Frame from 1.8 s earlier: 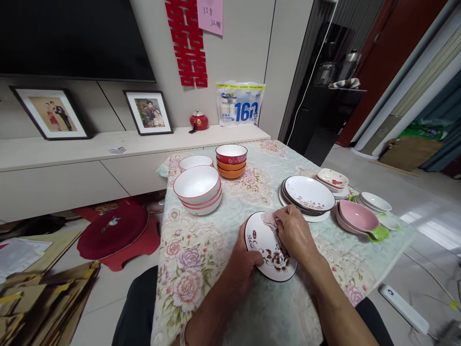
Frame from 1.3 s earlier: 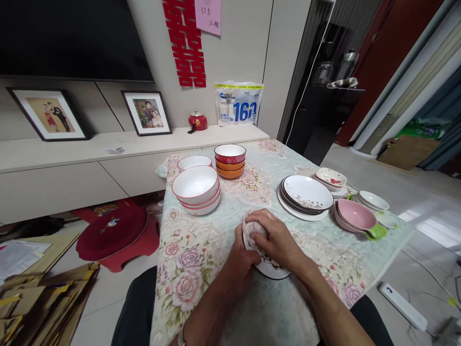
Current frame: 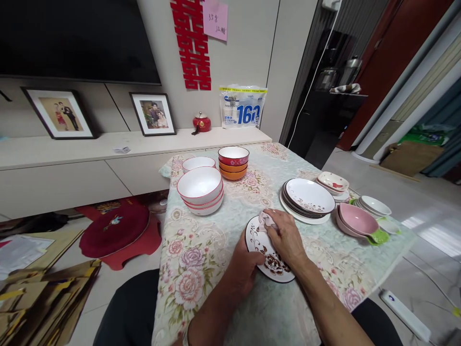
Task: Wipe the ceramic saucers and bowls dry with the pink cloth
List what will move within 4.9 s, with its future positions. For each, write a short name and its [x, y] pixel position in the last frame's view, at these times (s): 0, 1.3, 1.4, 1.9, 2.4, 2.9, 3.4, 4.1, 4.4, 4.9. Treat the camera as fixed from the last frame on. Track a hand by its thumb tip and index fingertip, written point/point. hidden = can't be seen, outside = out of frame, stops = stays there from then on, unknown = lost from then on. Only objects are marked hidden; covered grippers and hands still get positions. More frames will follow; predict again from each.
white saucer with brown floral pattern: [271, 249] [275, 260] [277, 258] [268, 247] [268, 249] [269, 251] [270, 250] [267, 249] [267, 246] [271, 253]
pink cloth: [266, 220] [260, 227] [253, 241] [275, 220] [247, 240] [258, 227] [260, 230] [264, 228] [271, 232] [259, 237]
left hand: [266, 264]/[264, 224] [267, 271]/[272, 234] [267, 270]/[270, 241] [267, 261]/[264, 226] unknown
right hand: [271, 224]/[264, 209] [269, 232]/[252, 220] [263, 239]/[246, 231] [281, 224]/[275, 222] [251, 243]/[238, 230] [263, 230]/[257, 221] [265, 230]/[258, 218] [270, 227]/[263, 220] [279, 231]/[276, 231] [262, 236]/[255, 226]

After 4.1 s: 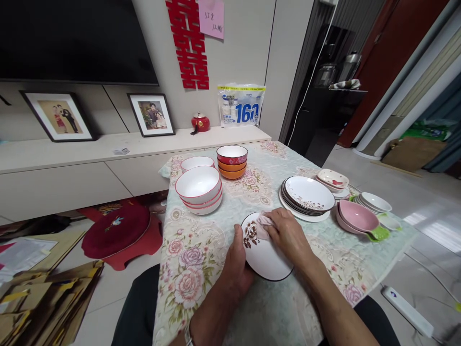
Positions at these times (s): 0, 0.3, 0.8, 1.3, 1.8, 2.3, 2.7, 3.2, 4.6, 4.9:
white saucer with brown floral pattern: [267, 247] [267, 244] [270, 251] [265, 237] [280, 254] [267, 242] [272, 247] [278, 258] [270, 245] [270, 243]
pink cloth: [264, 227] [271, 230] [259, 236] [273, 222] [248, 239] [276, 223] [267, 218] [264, 226] [266, 225] [254, 236]
left hand: [241, 223]/[261, 224] [242, 223]/[261, 223] [245, 221]/[265, 222] [262, 251]/[257, 219] [267, 269]/[272, 239] [264, 253]/[264, 225] [266, 268]/[269, 234] [267, 273]/[272, 244] [266, 266]/[267, 225] [265, 264]/[268, 228]
right hand: [269, 225]/[263, 219] [279, 229]/[276, 229] [261, 234]/[254, 224] [276, 221]/[273, 213] [253, 237]/[243, 231] [278, 221]/[278, 223] [268, 222]/[266, 210] [263, 222]/[258, 219] [271, 221]/[268, 210] [259, 242]/[249, 232]

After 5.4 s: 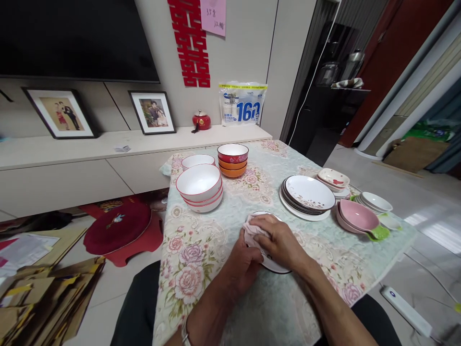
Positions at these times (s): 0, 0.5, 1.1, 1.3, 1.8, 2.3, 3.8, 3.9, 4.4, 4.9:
white saucer with brown floral pattern: [268, 243] [270, 244] [271, 241] [270, 241] [271, 240] [271, 239] [267, 232] [266, 232] [272, 241] [270, 242]
pink cloth: [254, 234] [256, 232] [262, 227] [263, 255] [261, 229] [268, 226] [275, 226] [274, 226] [252, 236] [274, 222]
left hand: [264, 263]/[263, 225] [264, 263]/[259, 221] [250, 223]/[267, 221] [248, 223]/[270, 224] [249, 222]/[265, 218] [251, 222]/[264, 217] [265, 248]/[252, 217] [266, 250]/[257, 218] [265, 257]/[264, 227] [265, 252]/[261, 222]
right hand: [263, 235]/[249, 224] [266, 234]/[252, 223] [269, 229]/[258, 218] [269, 250]/[252, 246] [269, 228]/[255, 223] [275, 229]/[270, 225] [280, 227]/[278, 229] [282, 226]/[279, 227] [258, 238]/[243, 230] [283, 225]/[278, 223]

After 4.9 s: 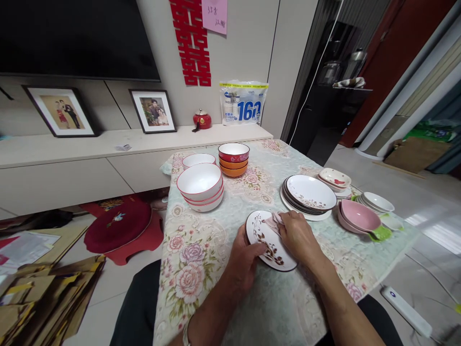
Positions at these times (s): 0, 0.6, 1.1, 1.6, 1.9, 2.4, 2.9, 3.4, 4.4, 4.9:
white saucer with brown floral pattern: [272, 241] [281, 253] [270, 238] [280, 251] [276, 247] [274, 245] [274, 245] [271, 246] [280, 254] [270, 241]
pink cloth: [275, 222] [254, 239] [276, 221] [251, 238] [273, 222] [249, 235] [277, 228] [255, 238] [251, 241] [277, 221]
left hand: [266, 252]/[262, 221] [268, 267]/[270, 241] [266, 254]/[258, 219] [267, 262]/[269, 232] [265, 254]/[264, 222] [265, 261]/[265, 228] [265, 257]/[262, 222] [266, 262]/[264, 229] [269, 267]/[269, 239] [268, 256]/[260, 220]
right hand: [284, 225]/[279, 222] [260, 234]/[245, 226] [284, 222]/[279, 220] [259, 233]/[244, 224] [281, 222]/[274, 218] [255, 236]/[245, 230] [286, 225]/[282, 224] [259, 240]/[246, 236] [257, 237]/[243, 230] [282, 221]/[281, 217]

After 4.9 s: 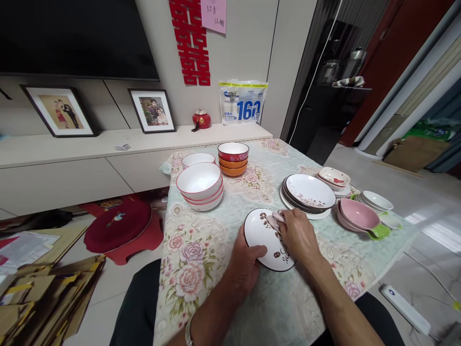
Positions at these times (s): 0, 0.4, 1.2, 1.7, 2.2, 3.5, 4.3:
pink cloth: [277, 220] [248, 232] [270, 216] [269, 223] [266, 220] [266, 236] [273, 229]
left hand: [268, 254]/[260, 219] [269, 259]/[266, 227] [269, 258]/[263, 220] [269, 258]/[266, 221] [271, 261]/[266, 221] [249, 223]/[266, 219] [251, 223]/[266, 220]
right hand: [282, 220]/[280, 216] [254, 233]/[244, 228] [274, 221]/[268, 214] [276, 224]/[265, 219] [273, 223]/[264, 214] [275, 232]/[266, 229] [278, 227]/[267, 225]

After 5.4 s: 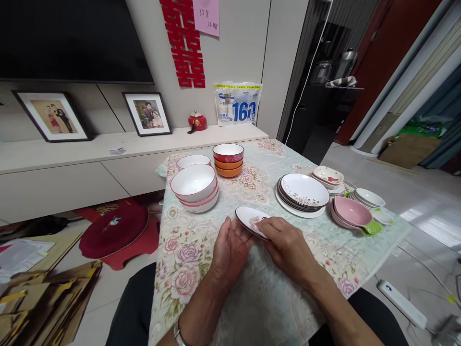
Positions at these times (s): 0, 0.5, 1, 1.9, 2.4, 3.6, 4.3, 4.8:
white saucer with brown floral pattern: [255, 223] [269, 229] [268, 242] [271, 257] [267, 250] [270, 256] [269, 255] [266, 248]
pink cloth: [256, 224] [299, 215] [287, 212] [253, 223] [257, 221] [254, 223] [250, 225] [258, 220]
left hand: [233, 216]/[247, 210] [249, 223]/[253, 211] [255, 229]/[256, 219] [270, 254]/[266, 230] [269, 252]/[264, 224] [271, 254]/[266, 226] [271, 256]/[266, 227] [270, 251]/[263, 225]
right hand: [266, 237]/[251, 229] [285, 225]/[277, 206] [289, 211]/[284, 206] [257, 223]/[251, 223] [260, 223]/[253, 220] [258, 224]/[251, 225] [253, 226]/[246, 227] [260, 223]/[255, 219]

